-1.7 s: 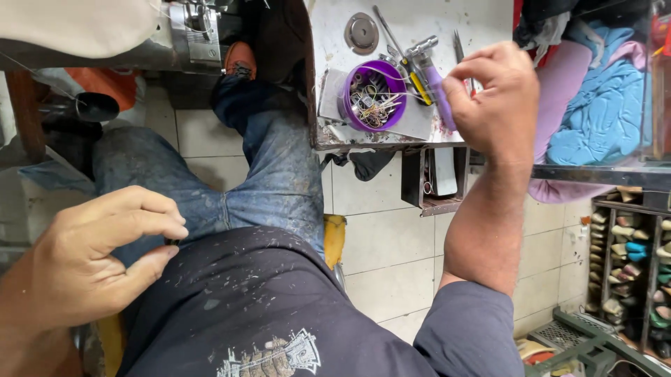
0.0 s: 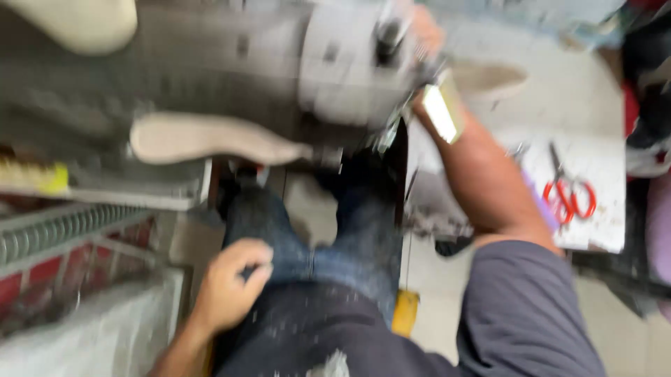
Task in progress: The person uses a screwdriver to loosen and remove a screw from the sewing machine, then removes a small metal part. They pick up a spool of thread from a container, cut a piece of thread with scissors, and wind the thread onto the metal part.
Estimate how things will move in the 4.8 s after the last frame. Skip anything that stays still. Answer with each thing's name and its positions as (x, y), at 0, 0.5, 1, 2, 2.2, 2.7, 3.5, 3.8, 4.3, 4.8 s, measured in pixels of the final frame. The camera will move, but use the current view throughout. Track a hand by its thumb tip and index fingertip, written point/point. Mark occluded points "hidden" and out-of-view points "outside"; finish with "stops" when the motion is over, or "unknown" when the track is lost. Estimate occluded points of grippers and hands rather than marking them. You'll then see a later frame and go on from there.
small bobbin with green thread: hidden (358, 258) (349, 249) (358, 284) (358, 283) (348, 277) (357, 305) (368, 305) (452, 285) (496, 253)
round metal bobbin case with hook: hidden (470, 178) (470, 178) (470, 178) (470, 178) (470, 178) (470, 178) (470, 178) (475, 190) (479, 204)
left hand: (268, 269)/(269, 264) (359, 263)/(359, 248) (349, 254)/(349, 239) (354, 285)/(360, 280) (355, 284)/(354, 283) (346, 279)/(348, 277) (353, 306)/(358, 298) (362, 310)/(371, 287) (487, 182)/(498, 170) (474, 156)/(479, 164)
right hand: (399, 30)/(402, 40) (360, 278)/(366, 247) (357, 286)/(353, 286) (375, 256)/(375, 256) (369, 256)/(366, 256) (350, 288)/(353, 295) (383, 271)/(382, 276) (372, 310)/(368, 297) (455, 289)/(454, 289) (501, 258)/(498, 257)

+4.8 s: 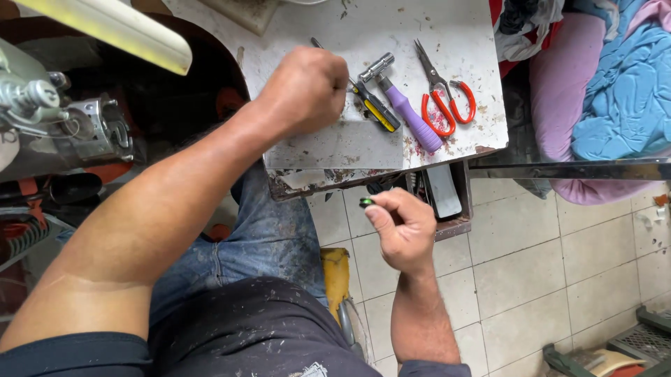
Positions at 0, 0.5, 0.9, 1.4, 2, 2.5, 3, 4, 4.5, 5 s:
small bobbin with green thread: (366, 202) (341, 176) (317, 212) (264, 216) (267, 229) (268, 238) hidden hidden hidden hidden
round metal bobbin case with hook: (326, 154) (328, 175) (311, 215) (258, 221) (259, 235) (263, 240) (259, 235) (240, 274) (208, 280) (219, 272)
left hand: (322, 92)/(330, 100) (328, 160)/(326, 153) (302, 222)/(315, 191) (276, 220)/(273, 193) (274, 224)/(268, 205) (272, 228)/(268, 214) (271, 229)/(277, 206) (233, 263)/(253, 255) (226, 294)/(224, 265) (232, 275)/(228, 255)
right hand: (371, 208)/(369, 206) (339, 179)/(344, 181) (314, 208)/(317, 212) (272, 250)/(263, 256) (268, 259)/(259, 262) (279, 228)/(275, 234) (266, 248)/(255, 240) (222, 286)/(227, 291) (226, 286)/(225, 290) (221, 283)/(222, 285)

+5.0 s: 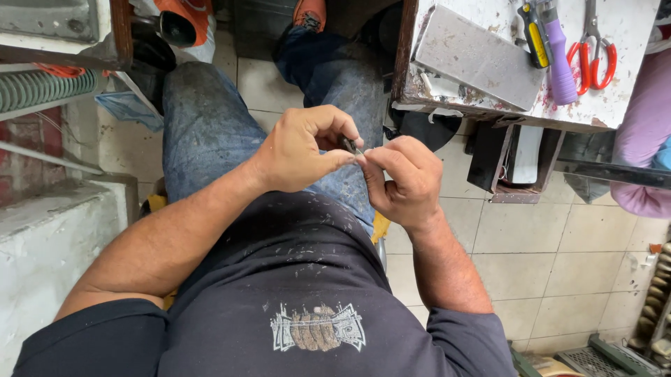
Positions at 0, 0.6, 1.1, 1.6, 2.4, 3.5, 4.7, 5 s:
round metal bobbin case with hook: (350, 147) (353, 151) (357, 143) (366, 144) (361, 149) (353, 167) (344, 146) (346, 152)
left hand: (355, 156)/(360, 135) (357, 164)/(364, 139) (361, 155)/(373, 125) (372, 162)/(377, 123) (368, 175)/(376, 126) (354, 189)/(373, 155) (336, 129)/(361, 148) (343, 142)/(363, 146)
right hand: (366, 152)/(364, 156) (370, 161)/(369, 161) (383, 151)/(381, 155) (387, 141)/(386, 144) (383, 147)/(384, 152) (401, 126)/(404, 135) (403, 126)/(407, 134) (409, 130)/(413, 136)

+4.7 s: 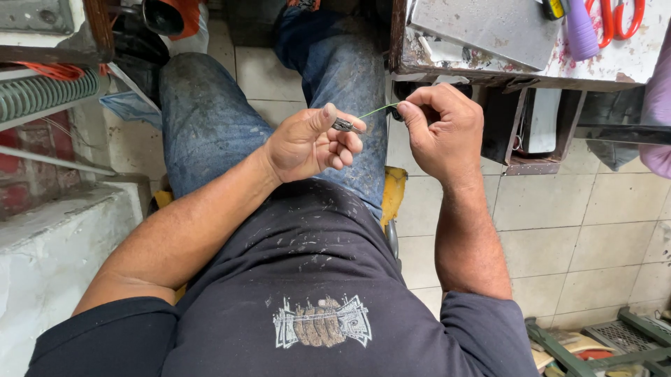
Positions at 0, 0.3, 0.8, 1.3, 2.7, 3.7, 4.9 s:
round metal bobbin case with hook: (342, 125) (344, 130) (348, 134) (358, 156) (341, 126) (325, 123) (348, 139)
left hand: (332, 107)/(360, 126) (339, 120)/(362, 123) (340, 133)/(357, 108) (353, 169)/(350, 150) (335, 139)/(329, 123) (315, 119)/(322, 110) (343, 153)/(338, 139)
right hand: (402, 97)/(406, 105) (408, 101)/(413, 107) (426, 110)/(432, 116) (424, 108)/(429, 115) (332, 201)/(333, 207) (363, 186)/(367, 194) (308, 226)/(316, 232)

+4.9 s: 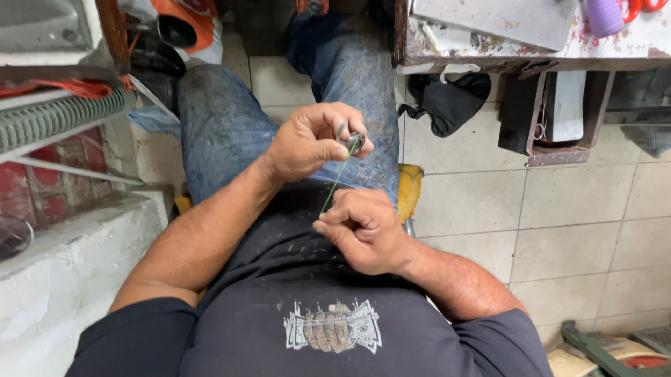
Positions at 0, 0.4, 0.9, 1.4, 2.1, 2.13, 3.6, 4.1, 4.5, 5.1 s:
small bobbin with green thread: hidden hidden hidden hidden hidden hidden (323, 122) (320, 116) (317, 112) (325, 101)
round metal bobbin case with hook: (352, 141) (339, 128) (358, 129) (355, 114) (359, 135) (359, 135) (402, 112) (472, 80) outside outside
left hand: (348, 156)/(343, 142) (334, 131)/(332, 118) (354, 126)/(357, 110) (360, 116)/(348, 88) (358, 144)/(357, 127) (360, 143)/(360, 127) (347, 124)/(328, 104) (194, 115)/(164, 109) (333, 119)/(314, 97) (334, 107)/(325, 83)
right hand: (312, 229)/(321, 235) (356, 203)/(365, 214) (358, 144)/(384, 103) (363, 129)/(370, 108) (371, 141)/(360, 147) (372, 140)/(365, 151) (399, 125)/(398, 135) (480, 89)/(466, 110) outside/(509, 11) (323, 135)/(330, 93)

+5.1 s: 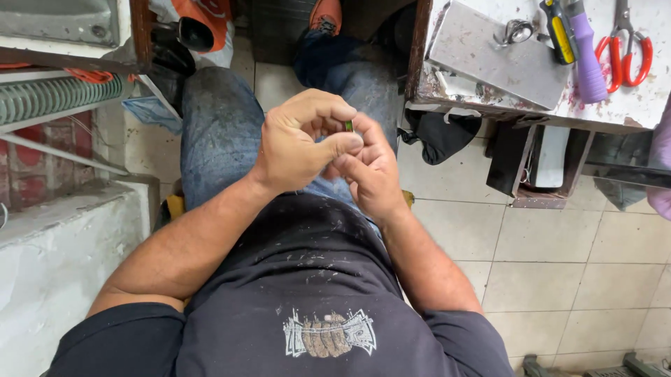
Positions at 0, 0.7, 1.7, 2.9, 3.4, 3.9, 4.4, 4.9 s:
small bobbin with green thread: (348, 126) (336, 127) (353, 172) (346, 171) (350, 179) (341, 187) (358, 188) (435, 179)
left hand: (355, 133)/(350, 109) (331, 123)/(330, 116) (348, 177)/(346, 158) (344, 172)/(344, 156) (345, 179)/(347, 162) (339, 191)/(341, 174) (351, 187)/(353, 147) (531, 47)/(538, 3)
right hand: (338, 156)/(350, 117) (348, 156)/(342, 150) (361, 143)/(357, 147) (343, 194)/(336, 194) (359, 157)/(356, 167) (391, 152)/(384, 161) (361, 189)/(359, 177) (439, 182)/(436, 178)

